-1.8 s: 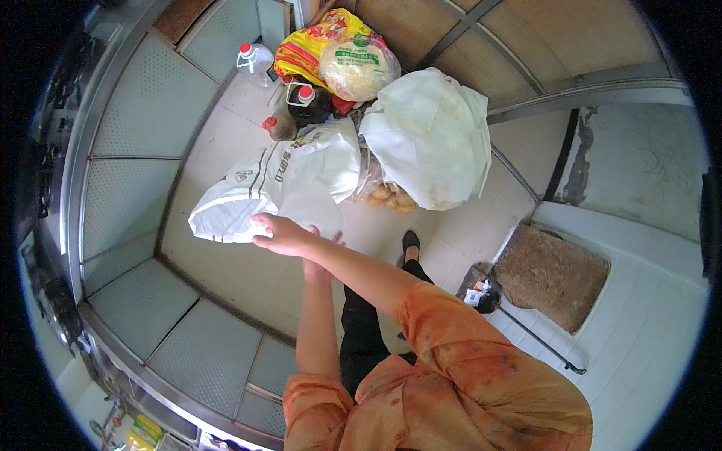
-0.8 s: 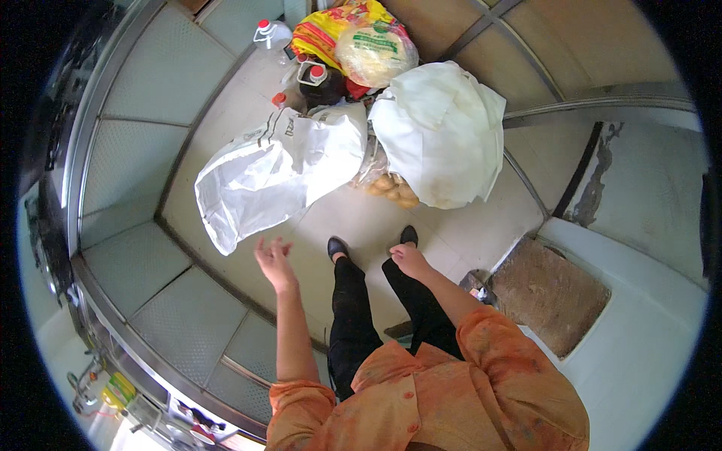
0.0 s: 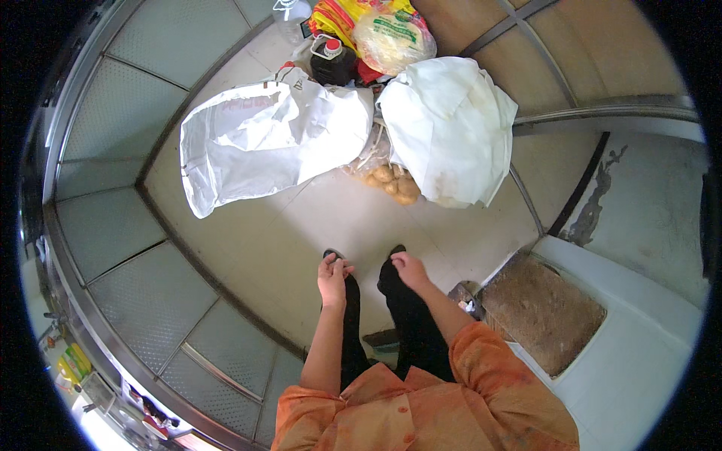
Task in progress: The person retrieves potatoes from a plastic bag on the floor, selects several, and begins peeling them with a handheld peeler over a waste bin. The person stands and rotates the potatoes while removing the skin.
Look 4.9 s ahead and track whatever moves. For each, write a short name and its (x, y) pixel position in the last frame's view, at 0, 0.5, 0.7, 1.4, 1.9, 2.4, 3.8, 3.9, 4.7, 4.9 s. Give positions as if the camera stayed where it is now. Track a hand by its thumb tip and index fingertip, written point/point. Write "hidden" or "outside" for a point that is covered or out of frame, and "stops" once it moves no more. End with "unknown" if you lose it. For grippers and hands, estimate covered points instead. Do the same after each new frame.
clear plastic bag of potatoes: (385, 175) (385, 175) (385, 175) (385, 175) (378, 176) stops
left hand: (338, 260)/(335, 256) (349, 244)/(343, 239) (347, 234)/(339, 227) (348, 184)/(337, 171) (362, 205)/(361, 206) (388, 222)/(392, 216) (346, 177)/(336, 177) (347, 181)/(336, 181) (348, 196)/(345, 188) (353, 201)/(351, 192)
right hand: (394, 261)/(394, 257) (377, 267)/(376, 266) (375, 258)/(373, 256) (387, 217)/(386, 216) (401, 215)/(401, 208) (394, 192)/(398, 183) (413, 174)/(407, 173) (412, 173)/(406, 173) (406, 172)/(401, 170) (405, 172)/(400, 170)

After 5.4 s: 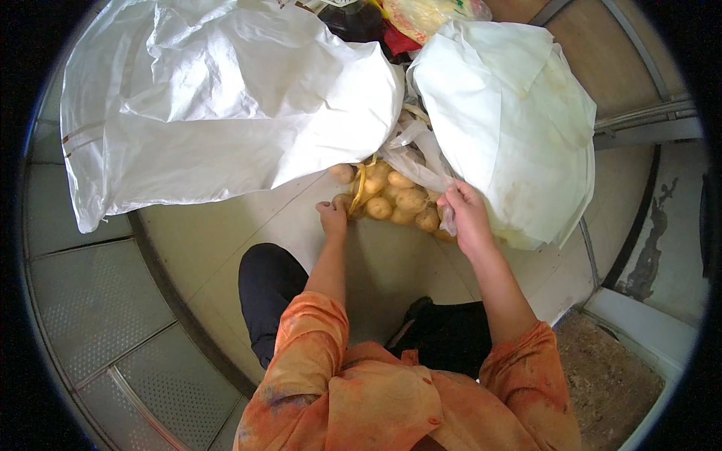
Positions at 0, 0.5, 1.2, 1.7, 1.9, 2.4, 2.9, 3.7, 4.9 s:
clear plastic bag of potatoes: (400, 189) (405, 189) (403, 185) (408, 182) (413, 183) (414, 181) (413, 180) (403, 187) (410, 160)
smooth oval yellow potato: (341, 203) (345, 229) (359, 246) (359, 246) (359, 246) (359, 246) (359, 246) (359, 246) (338, 244)
round brown potato: hidden hidden hidden hidden hidden hidden hidden (334, 208) (344, 224)
left hand: (341, 200)/(329, 202) (336, 223)/(338, 235) (348, 181)/(340, 162) (339, 211)/(336, 213) (350, 183)/(344, 178) (354, 167)/(349, 154) (346, 191)/(345, 180) (346, 212)/(317, 198) (340, 224)/(339, 218)
right hand: (450, 187)/(442, 183) (445, 192)/(442, 185) (447, 196)/(443, 188) (443, 193)/(439, 186) (441, 194)/(438, 186) (442, 201)/(441, 193) (437, 197)/(435, 190) (429, 196)/(427, 188) (347, 255)/(353, 233)

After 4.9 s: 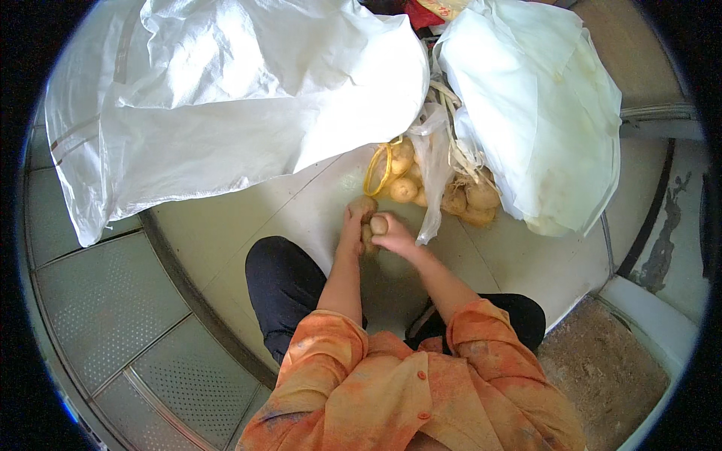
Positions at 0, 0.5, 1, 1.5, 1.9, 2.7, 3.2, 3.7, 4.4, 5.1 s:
clear plastic bag of potatoes: (420, 175) (420, 175) (420, 175) (420, 175) (420, 175) (420, 175) (420, 175) (420, 175) (420, 175) (424, 159)
smooth oval yellow potato: (368, 236) (415, 289) (461, 300) (487, 297) (482, 295) (432, 271) (418, 263) (408, 263) outside (217, 427)
round brown potato: (364, 207) (388, 174) (400, 166) (406, 165) (407, 166) (421, 183) (431, 195) (405, 169) (311, 138) (311, 141)
long potato with dark patch: (379, 224) (427, 187) (440, 193) (444, 192) (444, 196) hidden hidden (441, 193) (364, 157) (364, 157)
left hand: (361, 208)/(359, 201) (357, 173)/(406, 174) (368, 158)/(429, 161) (373, 156)/(434, 160) (379, 158)/(433, 162) (411, 177)/(441, 182) (413, 182)/(449, 192) (374, 160)/(426, 167) (266, 151)/(332, 129) (267, 153)/(330, 130)
right hand: (369, 240)/(374, 217) (408, 198)/(420, 171) (468, 185)/(450, 169) (509, 172)/(470, 164) (510, 167)/(469, 160) (403, 227)/(442, 160) (426, 212)/(441, 175) (465, 177)/(457, 170) (387, 198)/(380, 185) (410, 195)/(400, 184)

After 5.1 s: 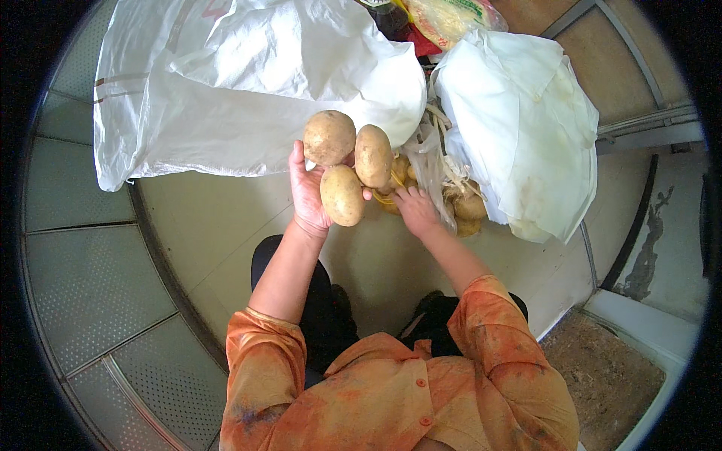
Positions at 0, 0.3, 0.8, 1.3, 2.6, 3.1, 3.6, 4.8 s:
clear plastic bag of potatoes: (417, 175) (423, 178) (421, 178) (423, 174) (455, 151) stops
smooth oval yellow potato: (342, 195) (345, 196) (345, 199) (353, 197) (376, 199) (392, 208) (393, 212) (334, 196)
round brown potato: (329, 138) (335, 139) (334, 143) (343, 140) (374, 146) (388, 156) (393, 158) (320, 139)
long potato with dark patch: (373, 156) (377, 158) (375, 161) (384, 160) (408, 169) (424, 179) (424, 180) (365, 153)
left hand: (290, 143)/(346, 131) (295, 144)/(350, 134) (295, 147)/(351, 140) (302, 143)/(356, 136) (342, 142)/(390, 147) (351, 145)/(412, 152) (354, 149)/(415, 158) (281, 143)/(340, 133)
right hand: (403, 207)/(394, 197) (390, 210)/(387, 194) (386, 221)/(381, 204) (393, 192)/(392, 188) (445, 179)/(433, 180) (429, 186)/(432, 165) (443, 171)/(431, 159) (378, 189)/(375, 178)

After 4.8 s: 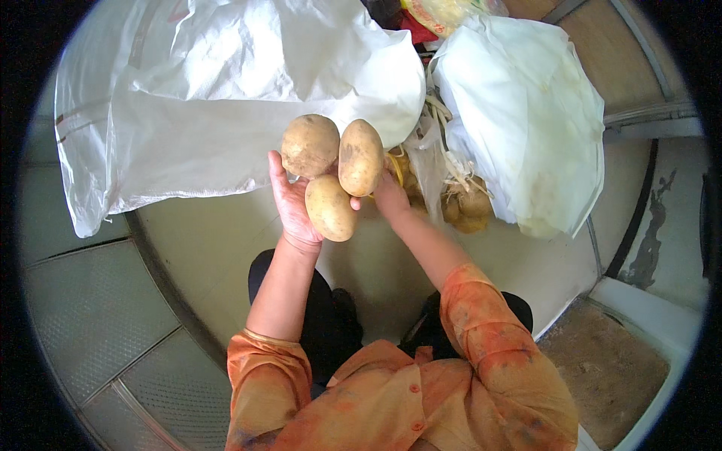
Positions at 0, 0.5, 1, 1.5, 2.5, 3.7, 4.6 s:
smooth oval yellow potato: (329, 207) (331, 213) (337, 203) (335, 204) (346, 206) stops
round brown potato: (310, 145) (312, 151) (317, 143) (313, 144) (328, 147) stops
long potato with dark patch: (360, 158) (362, 163) (365, 152) (363, 153) (375, 158) stops
small brown potato: hidden hidden (377, 185) (382, 175) (393, 170) (391, 177) (378, 191)
left hand: (266, 154)/(331, 137) (264, 162)/(327, 145) (271, 152)/(335, 136) (267, 155)/(330, 136) (284, 152)/(341, 139) (287, 155)/(344, 142) (290, 149)/(347, 139)
right hand: (376, 188)/(372, 176) (370, 183)/(369, 167) (374, 196)/(387, 174) (394, 186)/(404, 163) (385, 199)/(385, 193) (394, 196)/(401, 176) (380, 203)/(392, 185)

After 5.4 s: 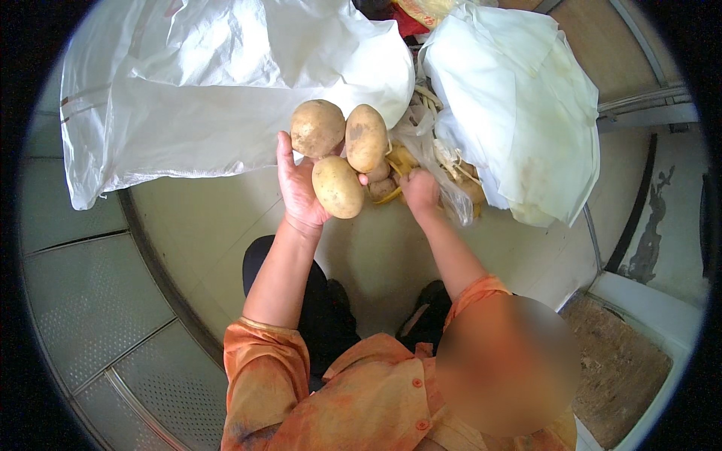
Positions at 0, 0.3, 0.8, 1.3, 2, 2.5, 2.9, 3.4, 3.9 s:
small brown potato: (380, 187) (380, 184) (379, 180) (378, 176) (379, 210) (386, 210) stops
small dark potato: hidden hidden hidden hidden (379, 170) (376, 170) (381, 175) (370, 154) (351, 118)
left hand: (273, 136)/(330, 122) (267, 140)/(324, 127) (269, 141)/(325, 128) (265, 140)/(319, 127) (267, 139)/(322, 127) (268, 138)/(324, 124) (280, 140)/(335, 128) (290, 139)/(341, 126) (287, 138)/(342, 119)
right hand: (399, 177)/(408, 179) (359, 175)/(361, 157) (372, 194)/(381, 180) (370, 196)/(386, 180) (374, 192)/(378, 180) (392, 165)/(392, 164) (376, 167)/(376, 167) (391, 121)/(360, 132) (386, 111)/(349, 122)

